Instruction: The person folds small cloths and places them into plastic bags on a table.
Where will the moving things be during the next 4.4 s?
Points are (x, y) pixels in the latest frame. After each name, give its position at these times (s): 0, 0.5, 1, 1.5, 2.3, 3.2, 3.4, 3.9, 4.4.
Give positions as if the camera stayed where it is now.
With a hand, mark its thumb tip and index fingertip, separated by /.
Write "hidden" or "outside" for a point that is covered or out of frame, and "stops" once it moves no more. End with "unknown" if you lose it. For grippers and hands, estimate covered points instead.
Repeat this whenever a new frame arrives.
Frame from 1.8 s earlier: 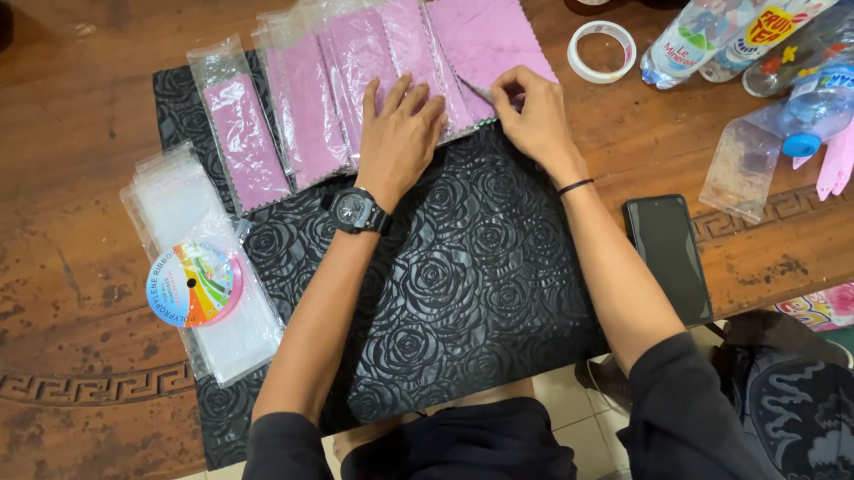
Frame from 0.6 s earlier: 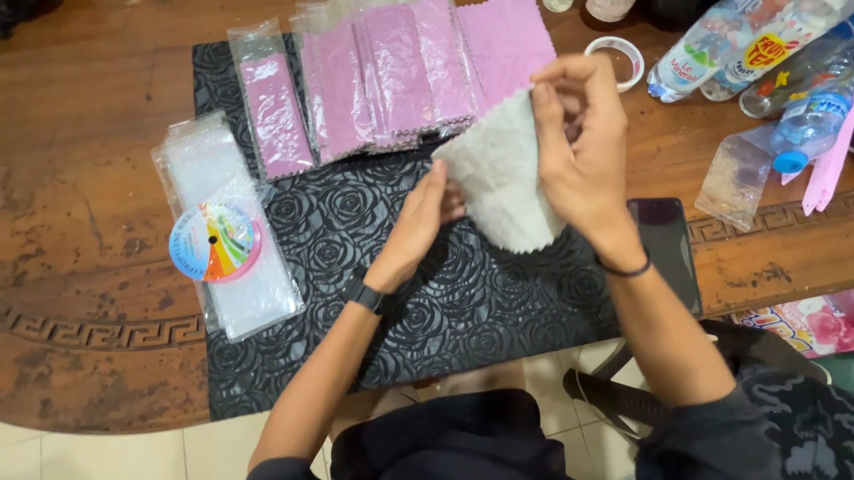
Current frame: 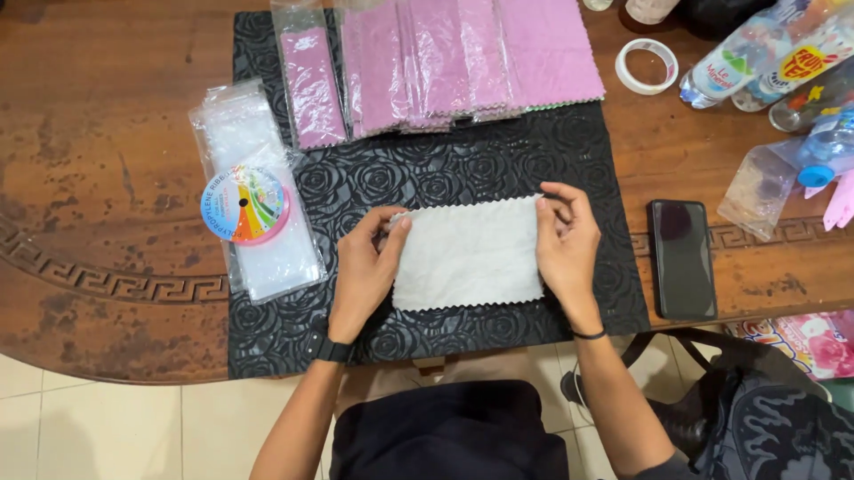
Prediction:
pink cloth with zigzag edges and white back: (468, 253) (460, 251) (459, 241) (463, 252) (463, 252) (459, 226) stops
left hand: (402, 219)/(406, 214) (411, 218)/(386, 198) (496, 264)/(445, 205) (441, 278)/(388, 225) (403, 311)/(402, 305) (388, 212)/(390, 212) (387, 211)/(389, 211) (425, 234)/(426, 201) (485, 273)/(438, 209)
right hand: (547, 202)/(548, 187) (518, 208)/(525, 187) (455, 257)/(461, 207) (514, 263)/(538, 212) (541, 285)/(536, 285) (526, 198)/(522, 189) (524, 196)/(522, 188) (486, 235)/(473, 212) (457, 263)/(461, 210)

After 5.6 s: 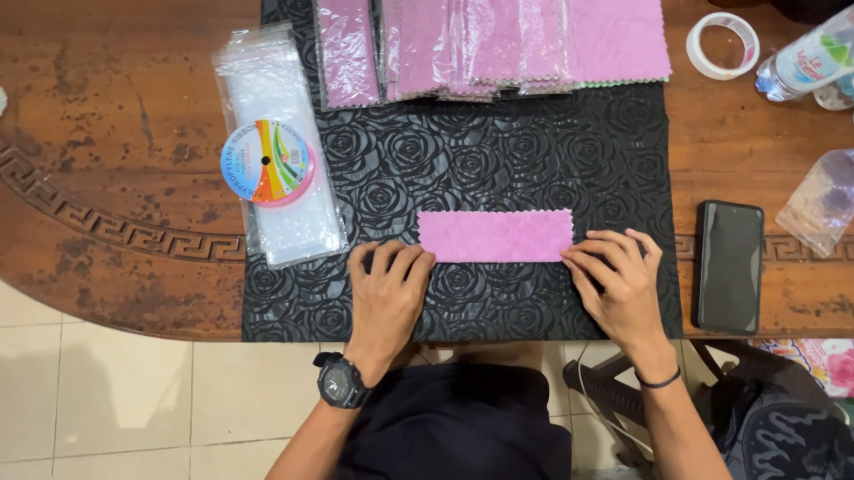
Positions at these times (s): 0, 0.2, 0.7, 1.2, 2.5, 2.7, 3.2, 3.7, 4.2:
clear plastic bag: (280, 149) (280, 149) (280, 149) (280, 149) (354, 188) (368, 203) (424, 267) (406, 250) (395, 271)
left hand: (427, 261)/(429, 258) (430, 266)/(428, 259) (349, 238)/(338, 222) (304, 194)/(239, 154) (296, 187)/(242, 159) (306, 202)/(237, 162) (393, 214)/(370, 189) (403, 210)/(410, 206) (390, 216)/(403, 210)
right hand: (568, 260)/(565, 258) (559, 259)/(558, 257) (387, 247)/(375, 239) (320, 166)/(314, 149) (374, 171)/(363, 121) (389, 192)/(380, 129) (448, 269)/(431, 186) (457, 289)/(465, 230) (456, 237)/(448, 217)

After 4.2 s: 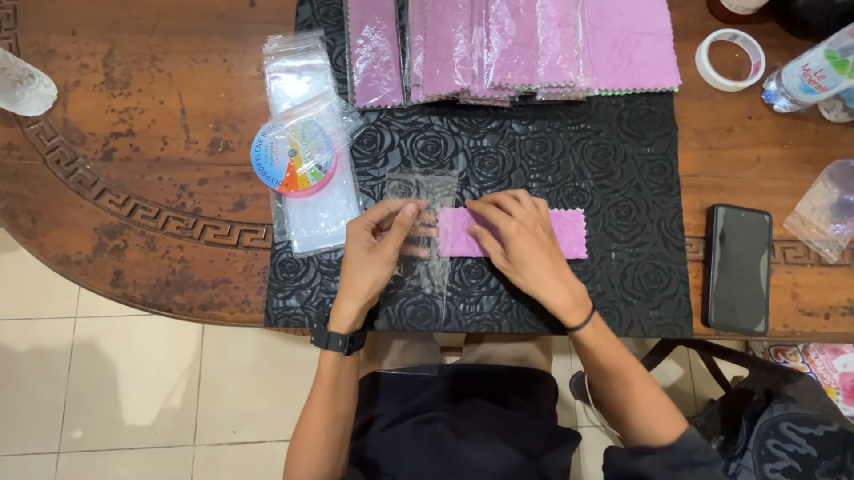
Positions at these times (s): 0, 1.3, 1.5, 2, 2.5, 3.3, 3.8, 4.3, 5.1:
pink cloth with zigzag edges and white back: (512, 232) (518, 236) (519, 235) (552, 211) (557, 236) (575, 211) (537, 206) (575, 163) (549, 173)
clear plastic bag: (416, 260) (411, 249) (418, 247) (481, 240) (491, 260) (476, 277) (471, 277) (483, 273) (479, 275)
left hand: (414, 206)/(426, 202) (410, 208)/(422, 207) (421, 210)/(427, 204) (501, 216)/(498, 200) (519, 253)/(517, 212) (520, 259)/(520, 228) (511, 240)/(511, 218) (518, 237)/(522, 212) (500, 224)/(506, 208)
right hand: (474, 231)/(467, 212) (468, 258)/(461, 250) (470, 246)/(464, 244) (550, 203)/(536, 194) (557, 221)/(539, 222) (521, 245)/(527, 223) (573, 185)/(535, 209) (584, 170)/(608, 125) (564, 169)/(601, 116)

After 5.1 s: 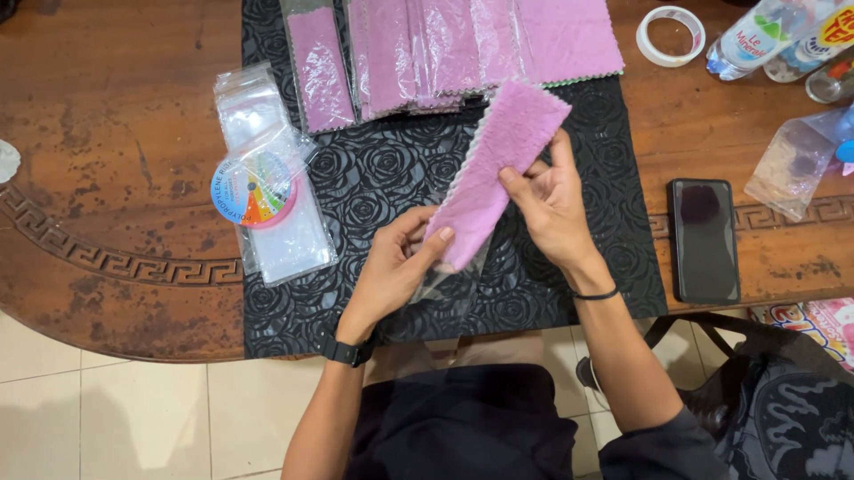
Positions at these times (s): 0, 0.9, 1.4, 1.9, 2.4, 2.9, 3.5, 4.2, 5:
pink cloth with zigzag edges and white back: (496, 173) (491, 205) (482, 226) (468, 246) (510, 165) (518, 191) (440, 152) (440, 29) (436, 28)
clear plastic bag: (438, 283) (473, 257) (472, 250) (467, 240) (511, 164) (523, 166) (435, 128) (437, 17) (434, 17)
left hand: (451, 230)/(456, 213) (489, 190)/(496, 163) (489, 188)/(494, 159) (476, 183)/(480, 144) (418, 181)/(442, 137) (513, 228)/(497, 157) (419, 116)/(410, 100) outside outside
right hand: (507, 168)/(535, 113) (516, 173)/(513, 162) (524, 157)/(518, 142) (512, 173)/(493, 159) (562, 133)/(541, 127) (570, 122)/(551, 103) (469, 225)/(470, 185) (454, 87)/(456, 65) (560, 64)/(556, 56)

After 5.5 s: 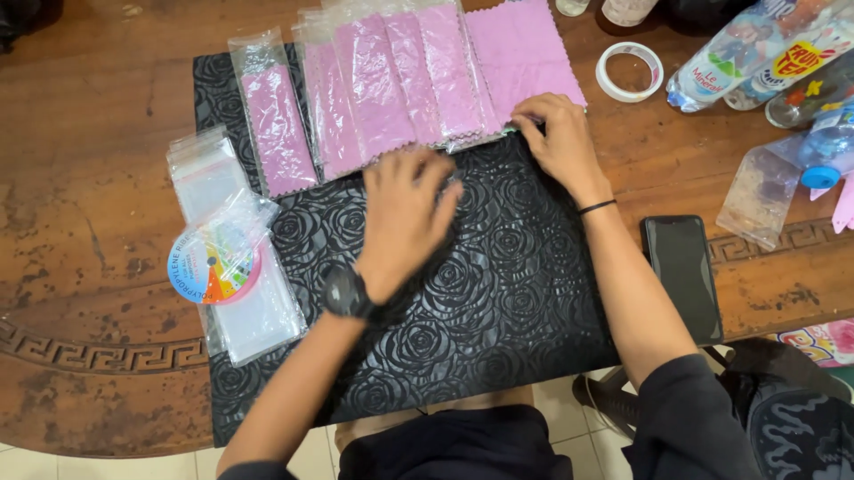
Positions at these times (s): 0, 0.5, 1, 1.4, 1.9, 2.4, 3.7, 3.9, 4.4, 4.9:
pink cloth with zigzag edges and white back: (522, 59) (518, 51) (574, 31) (564, 147) (485, 264) (448, 292) stops
left hand: (458, 190)/(450, 168) (461, 264)/(457, 238) (460, 264)/(456, 238) (443, 243)/(453, 225) (402, 262)/(406, 245) (378, 285)/(374, 282) (439, 319)/(375, 269) (391, 339)/(380, 311) (384, 361)/(387, 353) (385, 356)/(385, 349)
right hand: (516, 118)/(511, 116) (540, 96)/(535, 78) (613, 40)/(608, 37) (618, 81)/(613, 80) (557, 212)/(550, 204) (508, 248)/(511, 236) (478, 289)/(500, 237) (530, 304)/(519, 276) (537, 324)/(532, 323) (531, 321)/(530, 322)

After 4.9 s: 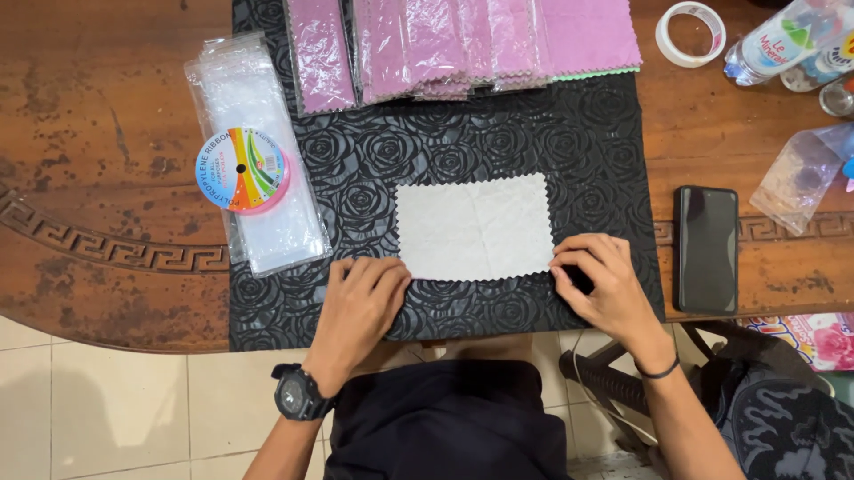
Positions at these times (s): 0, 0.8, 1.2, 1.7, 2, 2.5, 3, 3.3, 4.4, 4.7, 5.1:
pink cloth with zigzag edges and white back: (475, 228) (475, 202) (473, 201) (470, 201) (470, 203) (472, 203) (476, 233) (466, 239) stops
clear plastic bag: (259, 157) (259, 157) (259, 157) (259, 157) (259, 157) (259, 157) (259, 157) (259, 157) (259, 146) (259, 142) (290, 98)
left hand: (408, 281)/(408, 275) (396, 180)/(398, 184) (394, 177)/(388, 163) (500, 257)/(454, 188) (473, 252)/(419, 189) (412, 233)/(410, 226) (408, 266)/(412, 261) (379, 261)/(371, 248) (263, 194)/(198, 163) (264, 196)/(204, 167) (270, 193)/(212, 168)
right hand: (555, 268)/(554, 268) (549, 174)/(539, 173) (549, 175)/(546, 154) (462, 245)/(467, 189) (491, 237)/(513, 182) (537, 225)/(535, 217) (544, 253)/(542, 252) (447, 233)/(439, 229) (272, 123)/(275, 102) (270, 126)/(290, 104) (302, 120)/(316, 67)

